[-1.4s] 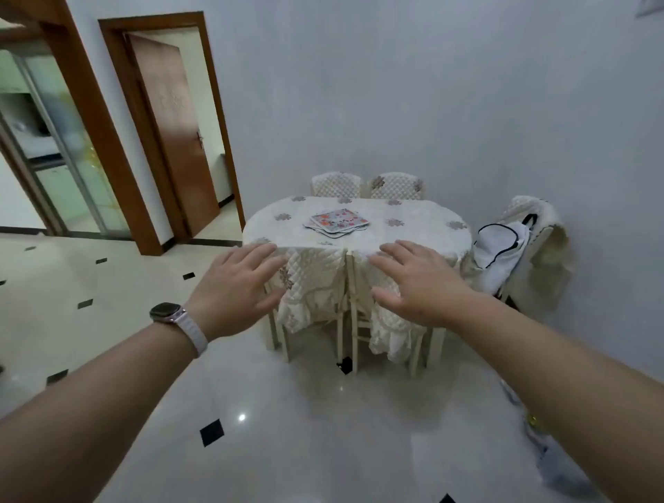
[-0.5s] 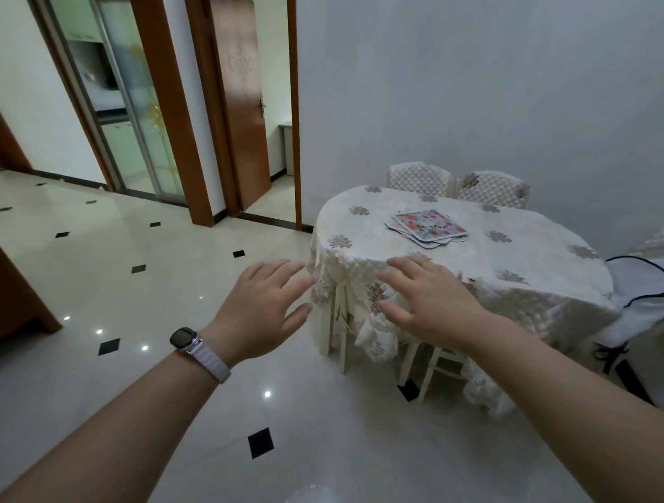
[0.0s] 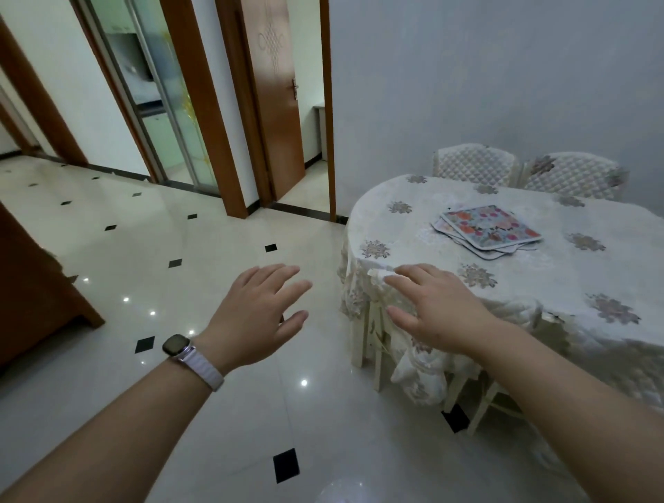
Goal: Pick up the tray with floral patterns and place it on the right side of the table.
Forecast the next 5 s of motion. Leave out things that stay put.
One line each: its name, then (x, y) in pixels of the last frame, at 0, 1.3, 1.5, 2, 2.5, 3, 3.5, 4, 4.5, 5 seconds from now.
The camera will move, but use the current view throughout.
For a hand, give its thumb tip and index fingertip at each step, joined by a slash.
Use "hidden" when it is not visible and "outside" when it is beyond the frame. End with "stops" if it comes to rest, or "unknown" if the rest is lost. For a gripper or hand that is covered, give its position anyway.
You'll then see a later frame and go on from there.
blue tray with pink rose pattern: (491, 226) (491, 226) (491, 226) (491, 226) (485, 228) (488, 233) (482, 238) (473, 230) (501, 237) (618, 295)
left hand: (301, 314)/(303, 288) (386, 191)/(391, 185) (402, 191)/(408, 186) (432, 211)/(433, 210) (446, 211)/(442, 207) (455, 210)/(452, 208) (451, 217)/(450, 215) (434, 207)/(436, 204) (450, 211)/(452, 203) (535, 249)/(540, 241)
right hand: (387, 304)/(383, 274) (425, 190)/(434, 185) (437, 196)/(447, 191) (472, 224)/(481, 225) (492, 234)/(500, 242) (493, 242)/(501, 244) (500, 244)/(506, 241) (490, 237)/(497, 233) (511, 248)/(522, 241) (645, 327)/outside

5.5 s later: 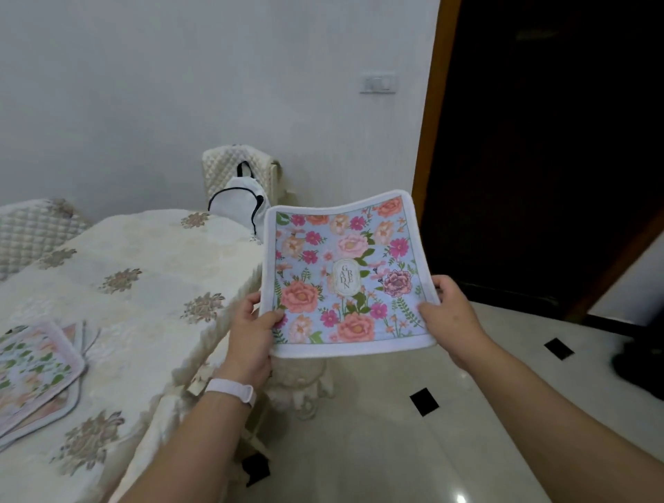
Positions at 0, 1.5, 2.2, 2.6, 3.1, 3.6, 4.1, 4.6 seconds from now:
blue tray with pink rose pattern: (345, 277) (353, 151) (297, 153) (252, 162) (194, 176) (163, 206) (179, 226) (187, 232)
left hand: (283, 312)/(275, 298) (324, 167)/(320, 159) (284, 166)/(274, 165) (240, 181)/(230, 178) (192, 196)/(180, 195) (183, 214)/(173, 215) (206, 225)/(202, 227) (218, 222)/(215, 223)
right hand: (420, 302)/(418, 286) (388, 160)/(387, 153) (328, 151)/(325, 147) (281, 153)/(277, 149) (223, 160)/(217, 154) (180, 183)/(173, 182) (174, 201)/(170, 202) (180, 205)/(170, 210)

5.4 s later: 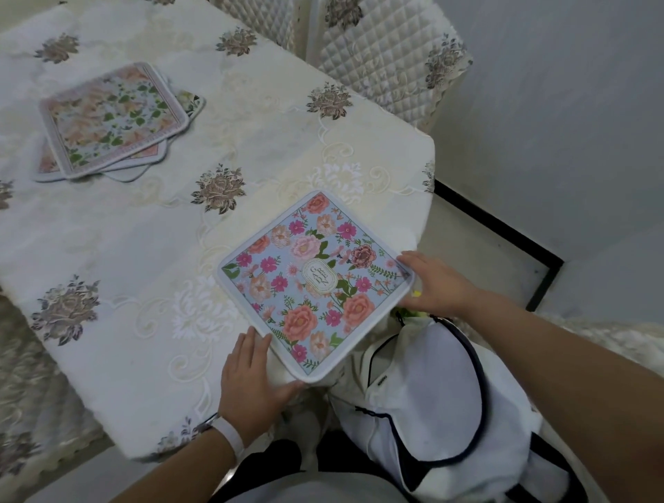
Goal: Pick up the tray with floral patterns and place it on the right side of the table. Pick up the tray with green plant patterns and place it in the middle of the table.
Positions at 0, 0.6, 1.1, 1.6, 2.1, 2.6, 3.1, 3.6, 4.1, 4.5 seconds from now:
blue tray with pink rose pattern: (315, 281) (316, 275) (318, 272) (306, 260) stops
left hand: (308, 377)/(268, 342) (315, 373)/(273, 336) (313, 370)/(274, 332) (160, 336)/(135, 311) outside outside outside outside outside outside
right hand: (392, 302)/(398, 255) (397, 288)/(401, 252) (400, 285)/(401, 254) (268, 257)/(266, 229) outside outside outside outside outside outside

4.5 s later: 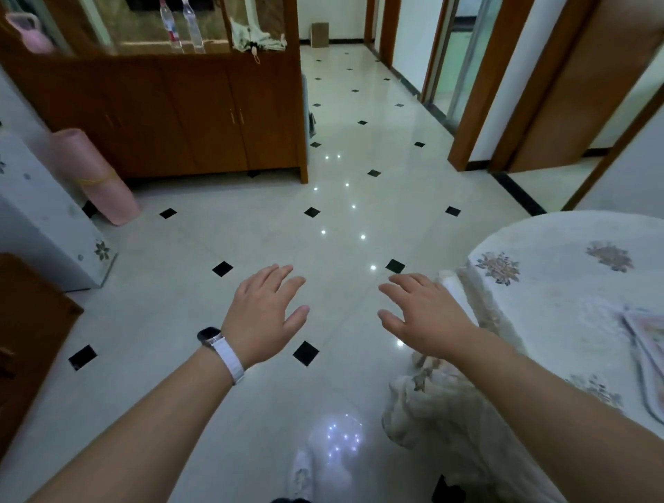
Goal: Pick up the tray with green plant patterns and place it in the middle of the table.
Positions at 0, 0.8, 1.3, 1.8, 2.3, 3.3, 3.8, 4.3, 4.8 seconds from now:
white tray with green leaf pattern and lettered border: (652, 342) (652, 342) (652, 342) (652, 342) (652, 342) (652, 342) (652, 342) (652, 342) outside
left hand: (304, 308)/(298, 286) (323, 203)/(327, 196) (374, 154)/(378, 151) (424, 138)/(430, 137) (452, 123)/(460, 126) (609, 146)/(626, 150) outside outside outside
right hand: (381, 311)/(381, 286) (384, 201)/(392, 189) (418, 158)/(427, 152) (460, 151)/(472, 150) (477, 136)/(492, 140) (617, 179)/(635, 188) (643, 235)/(661, 255) outside (663, 314)/outside

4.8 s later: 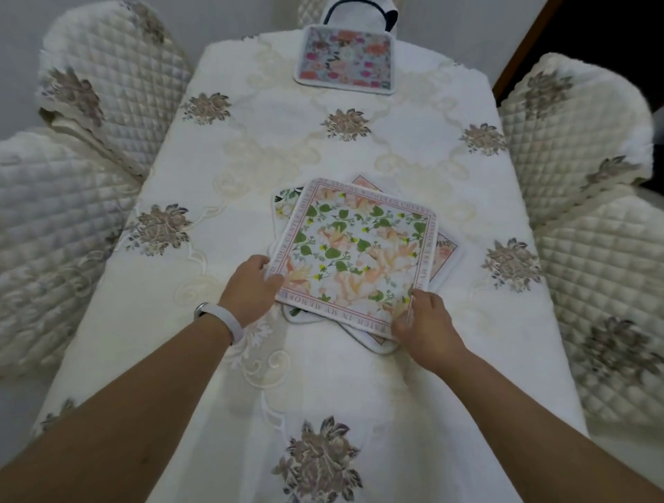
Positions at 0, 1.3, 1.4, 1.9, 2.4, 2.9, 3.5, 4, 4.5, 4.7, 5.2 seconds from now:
white tray with green leaf pattern and lettered border: (354, 255) (401, 284) (417, 301) (609, 419) outside outside outside outside outside outside outside
left hand: (282, 275)/(272, 265) (306, 323)/(305, 302) (317, 331)/(317, 308) (484, 440)/(497, 406) outside outside outside outside outside outside outside
right hand: (395, 320)/(411, 291) (506, 362)/(498, 333) (527, 396)/(523, 363) outside outside outside outside outside outside outside outside

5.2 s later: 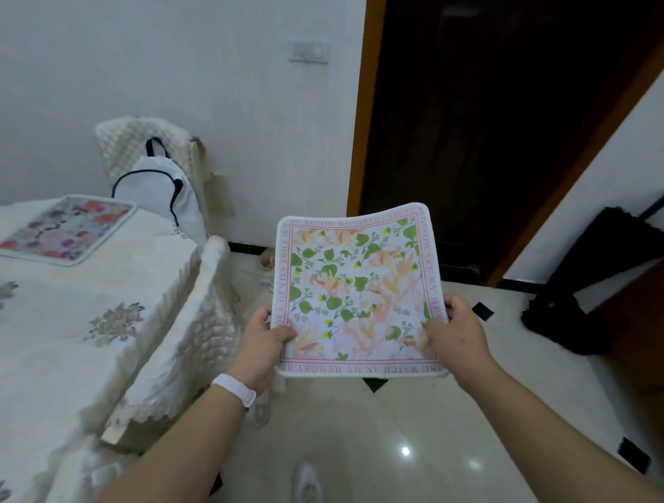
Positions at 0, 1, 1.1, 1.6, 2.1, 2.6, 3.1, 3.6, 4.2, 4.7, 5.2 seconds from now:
white tray with green leaf pattern and lettered border: (358, 292) (212, 177) (196, 178) (87, 238) (31, 281) (62, 296) (74, 312) (76, 315) (77, 311) (66, 307) (63, 287)
left hand: (292, 335)/(289, 318) (179, 225)/(168, 216) (167, 230)/(155, 222) (65, 319)/(44, 315) (19, 362)/outside (57, 362)/(39, 360) (70, 374)/(51, 383) (119, 381)/(68, 387) (115, 368)/(66, 382) (82, 370)/(54, 373) outside
right hand: (438, 320)/(431, 304) (266, 180)/(259, 173) (249, 178)/(242, 171) (147, 224)/(138, 219) (102, 249)/(96, 247) (124, 268)/(118, 267) (139, 281)/(133, 278) (162, 302)/(138, 285) (161, 297)/(140, 285) (141, 292)/(133, 286) (33, 310)/(4, 313)

